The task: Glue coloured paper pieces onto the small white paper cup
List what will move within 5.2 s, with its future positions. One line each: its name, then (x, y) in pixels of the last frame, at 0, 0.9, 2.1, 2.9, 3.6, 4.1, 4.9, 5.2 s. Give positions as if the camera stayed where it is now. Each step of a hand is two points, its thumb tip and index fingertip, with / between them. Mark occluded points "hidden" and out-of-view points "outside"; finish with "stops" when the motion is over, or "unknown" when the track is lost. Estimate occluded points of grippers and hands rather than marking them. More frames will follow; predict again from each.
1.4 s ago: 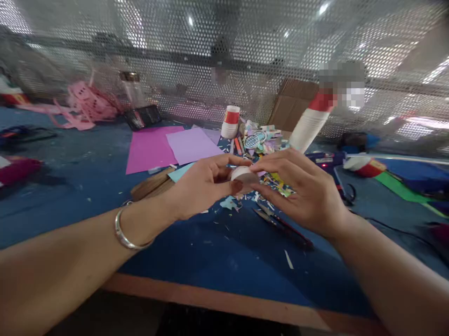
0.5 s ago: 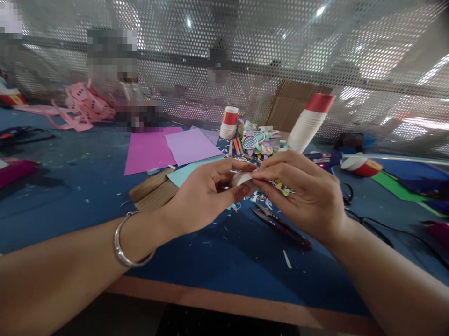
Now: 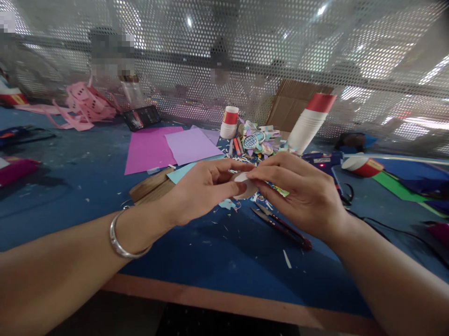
small white paper cup with purple strip: (244, 185) (245, 187) (246, 191) (239, 174) (237, 177) (246, 174) (255, 174) (253, 175)
left hand: (253, 187)/(258, 172) (244, 180)/(255, 171) (246, 194)/(257, 178) (245, 180)/(244, 165) (246, 173)/(243, 162) (240, 191)/(256, 159) (251, 192)/(256, 157) (249, 191)/(252, 159)
right hand: (259, 182)/(248, 179) (261, 182)/(250, 182) (258, 182)/(254, 186) (254, 182)/(256, 173) (259, 178)/(254, 172) (247, 187)/(252, 165) (252, 187)/(258, 162) (253, 189)/(257, 164)

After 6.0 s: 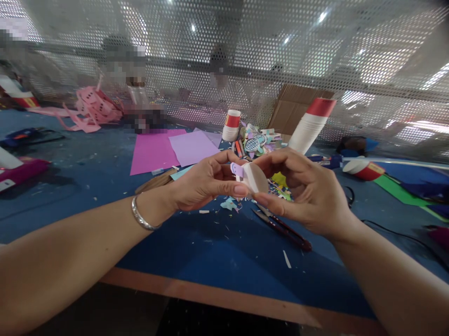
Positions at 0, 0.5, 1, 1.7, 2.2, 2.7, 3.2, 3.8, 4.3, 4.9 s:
small white paper cup with purple strip: (254, 179) (253, 183) (249, 174) (244, 171) (244, 173) (243, 173) (245, 177) (237, 164) (238, 162) (236, 158)
left hand: (249, 193)/(241, 169) (245, 192)/(241, 172) (249, 182)/(251, 161) (245, 174)/(241, 158) (249, 180)/(244, 161) (251, 179)/(246, 165) (256, 181)/(251, 174) (242, 166)/(235, 153) (244, 166)/(231, 148) (242, 165)/(229, 155)
right hand: (253, 197)/(255, 169) (251, 201)/(254, 172) (250, 190)/(255, 164) (266, 174)/(264, 165) (264, 176)/(262, 170) (261, 176)/(258, 169) (256, 182)/(259, 182) (262, 171)/(266, 177) (261, 173)/(264, 179) (258, 173)/(262, 182)

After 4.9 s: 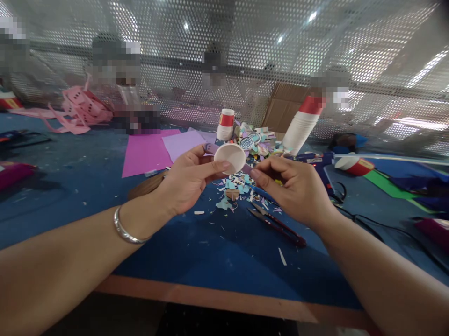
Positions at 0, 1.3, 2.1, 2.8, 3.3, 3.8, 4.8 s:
small white paper cup with purple strip: (229, 159) (219, 161) (223, 167) (225, 176) (227, 181) stops
blue hot glue gun: (317, 159) hidden (316, 158) (326, 150) (306, 172) (300, 175) (300, 176)
left hand: (235, 165)/(222, 156) (231, 166)/(223, 158) (229, 172)/(229, 168) (224, 175)/(218, 175) (226, 180)/(228, 178) stops
right hand: (251, 173)/(255, 182) (291, 166)/(293, 170) (309, 171)/(322, 175) (307, 165)/(323, 182) (287, 187)/(288, 194) (287, 188)/(289, 197) (290, 189)/(294, 197)

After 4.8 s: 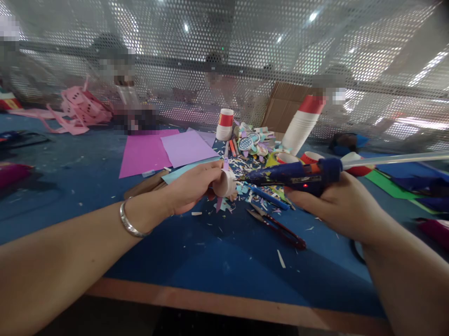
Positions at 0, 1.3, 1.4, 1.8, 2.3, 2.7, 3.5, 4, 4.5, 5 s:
small white paper cup with purple strip: (224, 183) (224, 177) (224, 177) (224, 178) (224, 176) (224, 170) (221, 167) (224, 170) (220, 166) (219, 167)
blue hot glue gun: (298, 175) (301, 177) (301, 176) (301, 177) (303, 176) (316, 165) (340, 148) (351, 145) (328, 149) (309, 153)
left hand: (221, 181)/(227, 179) (228, 173)/(228, 177) (228, 172)/(227, 178) (229, 169)/(225, 180) (226, 167)/(223, 177) (221, 165)/(225, 170) (217, 165)/(220, 170) (218, 167)/(223, 170) (214, 163)/(221, 169) (214, 163)/(224, 168)
right hand: (289, 189)/(292, 198) (287, 189)/(290, 200) (287, 189)/(290, 200) (289, 189)/(293, 202) (289, 187)/(283, 187) (294, 180)/(305, 195) (324, 158)/(339, 175) (334, 156)/(345, 169) unknown

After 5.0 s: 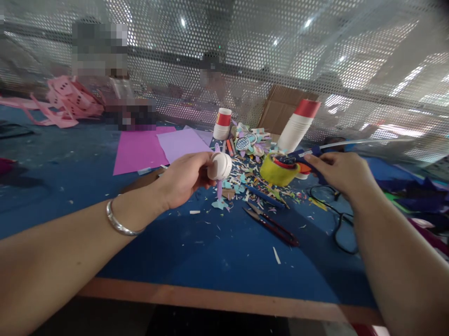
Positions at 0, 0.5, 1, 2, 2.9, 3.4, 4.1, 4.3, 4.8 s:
small white paper cup with purple strip: (220, 166) (218, 165) (217, 165) (221, 174) (225, 181) (225, 179) (220, 166) stops
small light blue paper piece: hidden hidden hidden (245, 176) (238, 175) (238, 175) (230, 153) stops
left hand: (215, 161)/(224, 167) (213, 161)/(218, 166) (213, 161)/(213, 169) (215, 166)/(219, 171) (219, 171)/(224, 179) (218, 169)/(222, 177) (213, 162)/(213, 164) (213, 163)/(214, 165) (216, 167)/(218, 169)
right hand: (306, 157)/(314, 168) (271, 165)/(271, 167) (228, 187)/(227, 186) (244, 166)/(246, 170) (235, 180)/(241, 181) (238, 172)/(240, 179) (239, 187)/(236, 189) (238, 187)/(240, 190) (241, 179)/(244, 184)

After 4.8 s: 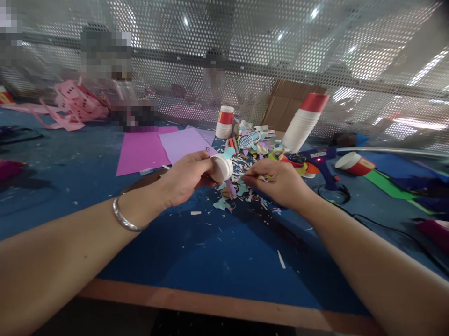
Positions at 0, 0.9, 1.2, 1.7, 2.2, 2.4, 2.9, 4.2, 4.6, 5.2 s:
small white paper cup with purple strip: (221, 168) (225, 180) (225, 180) (225, 178) (230, 179) (230, 188) (227, 172) (230, 178) (234, 181) (234, 187)
blue hot glue gun: (319, 156) (319, 156) (319, 156) (319, 156) (319, 156) (319, 156) (309, 157) (338, 141) (328, 148) (309, 163)
small light blue paper piece: (229, 153) (231, 165) (230, 165) (229, 161) (222, 163) (218, 175) hidden hidden hidden hidden
small light blue paper piece: hidden (243, 174) (242, 174) (241, 169) (237, 163) (229, 171) hidden hidden hidden hidden
left hand: (216, 167)/(218, 169) (232, 184)/(226, 178) (232, 186)/(228, 178) (236, 183)/(231, 176) (233, 178)/(223, 148) (234, 191)/(230, 157) (231, 179)/(220, 166) (236, 190)/(225, 176) (238, 191)/(232, 183) (240, 195)/(233, 188)
right hand: (243, 178)/(246, 184) (237, 181)/(243, 182) (236, 182)/(243, 181) (235, 182)/(241, 180) (237, 183)/(239, 178) (235, 188)/(236, 183) (293, 157)/(294, 158) (316, 156)/(330, 173) unknown

